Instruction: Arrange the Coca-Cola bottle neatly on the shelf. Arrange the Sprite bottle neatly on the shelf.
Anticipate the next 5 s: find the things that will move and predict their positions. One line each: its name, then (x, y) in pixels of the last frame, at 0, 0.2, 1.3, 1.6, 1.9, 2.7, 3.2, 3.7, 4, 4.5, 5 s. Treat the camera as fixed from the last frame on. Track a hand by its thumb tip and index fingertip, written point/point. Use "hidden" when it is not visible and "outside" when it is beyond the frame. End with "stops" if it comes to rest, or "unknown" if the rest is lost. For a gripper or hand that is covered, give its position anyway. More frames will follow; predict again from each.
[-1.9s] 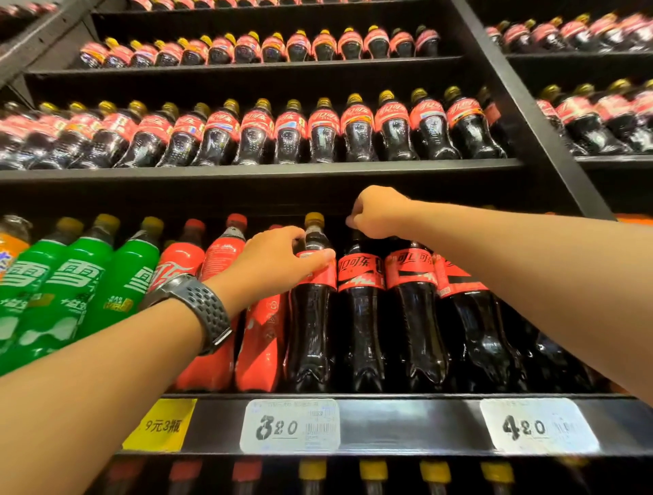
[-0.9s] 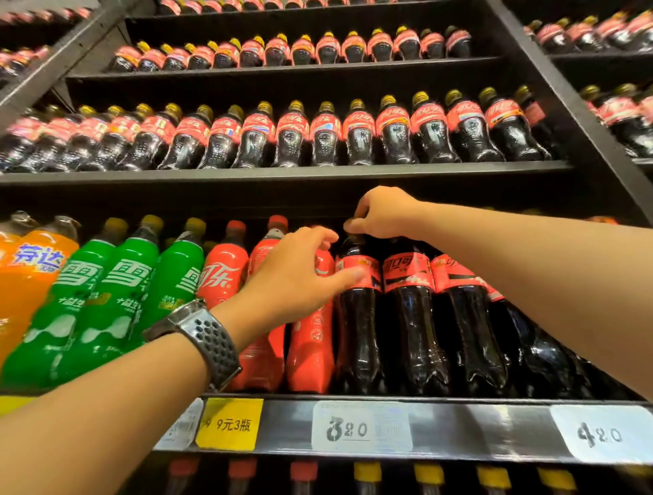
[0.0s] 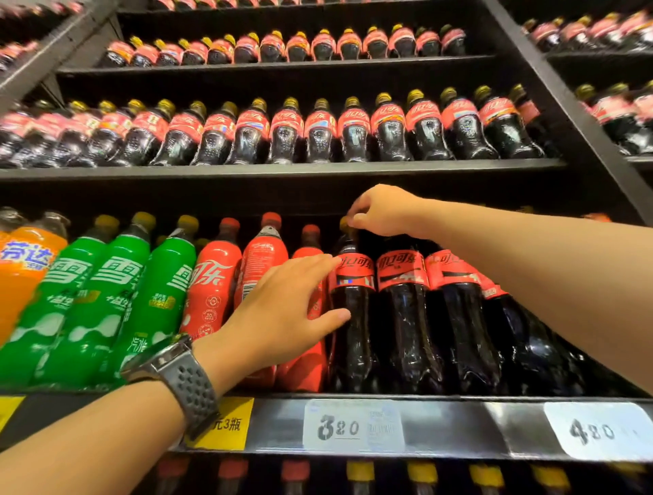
dark Coca-Cola bottle with yellow cap: (353, 309) (352, 310) (338, 316) (338, 316) (338, 316) (338, 316) (338, 316) hidden hidden hidden hidden
red-wrapped Coca-Cola bottle: (308, 311) (307, 313) (311, 309) (309, 309) (309, 309) (280, 331) stops
red-wrapped Coca-Cola bottle: (259, 281) (259, 281) (252, 310) (253, 309) (247, 319) stops
red-wrapped Coca-Cola bottle: (211, 296) (211, 296) (211, 296) (211, 296) (182, 310) (190, 311) (197, 311) (201, 315) stops
green Sprite bottle: (104, 301) (104, 301) (104, 301) (104, 301) (104, 301) (104, 301) (76, 309) (94, 309) (101, 309) stops
green Sprite bottle: (56, 301) (56, 301) (56, 301) (56, 301) (56, 301) (56, 301) (56, 301) (56, 301) (29, 320) (33, 308) (48, 309)
left hand: (349, 311)/(343, 252) (319, 292)/(317, 252) (275, 264)/(265, 228) (276, 263)/(267, 226) (249, 240)/(245, 220) (205, 237)/(216, 220) (135, 232)/(133, 217) (129, 248)/(121, 235) (124, 248)/(123, 235) (124, 250)/(126, 232) (98, 251)/(90, 222)
right hand: (347, 218)/(348, 216) (344, 219)/(347, 218) (302, 223)/(306, 219) (300, 222)/(306, 220) (298, 223)/(309, 221) (214, 220)/(238, 215) (216, 227)/(245, 220) (175, 226)/(195, 218) (162, 230)/(196, 213) (153, 231)/(191, 218) (158, 229)/(186, 212)

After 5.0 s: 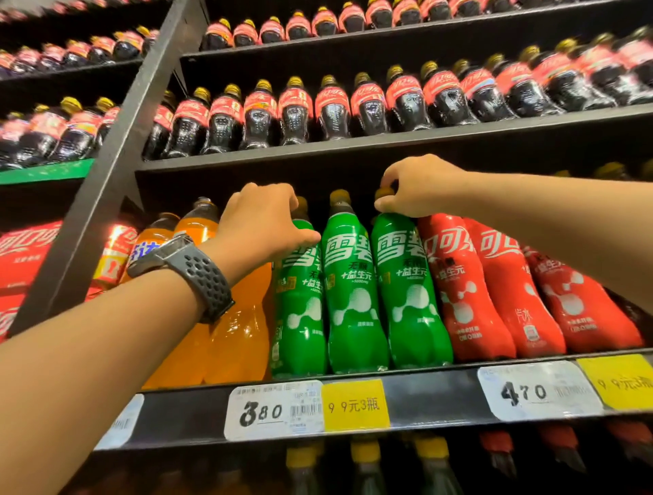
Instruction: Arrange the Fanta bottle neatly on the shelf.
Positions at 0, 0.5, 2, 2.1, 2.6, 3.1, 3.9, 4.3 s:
orange Fanta bottle: (243, 311) (243, 311) (237, 296) (240, 297) (233, 296) (232, 297) (226, 298) (226, 298)
orange Fanta bottle: (189, 296) (189, 296) (196, 300) (199, 301) stops
orange Fanta bottle: (148, 250) (148, 250) (148, 250) (148, 250) (148, 250) (148, 250) (148, 250) (118, 308)
left hand: (324, 231)/(295, 203) (248, 180)/(252, 178) (209, 221)/(190, 203) (214, 221)/(191, 201) (213, 218)/(202, 204) (205, 218)/(196, 214) (104, 223)/(107, 213) (112, 248)/(122, 222)
right hand: (371, 203)/(381, 185) (312, 171)/(312, 162) (222, 210)/(262, 196) (231, 211)/(260, 193) (233, 211)/(262, 187) (233, 211)/(264, 192) (161, 203)/(191, 181) (139, 204)/(169, 197)

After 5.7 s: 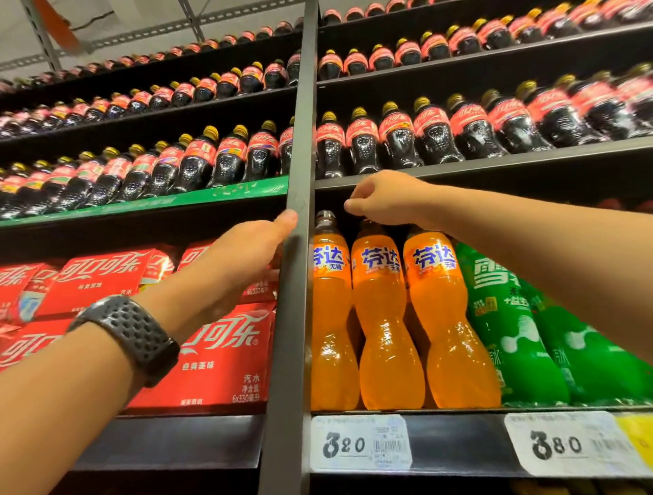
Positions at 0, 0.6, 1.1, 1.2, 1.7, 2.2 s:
left hand: (296, 213)/(309, 237) (358, 347)/(294, 231) (358, 362)/(282, 247) (365, 329)/(318, 233) (441, 401)/(406, 392) (508, 430)/(449, 389)
right hand: (340, 201)/(347, 203) (364, 211)/(365, 206) (398, 205)/(400, 190) (415, 216)/(421, 212) (455, 400)/(462, 367) (510, 432)/(490, 357)

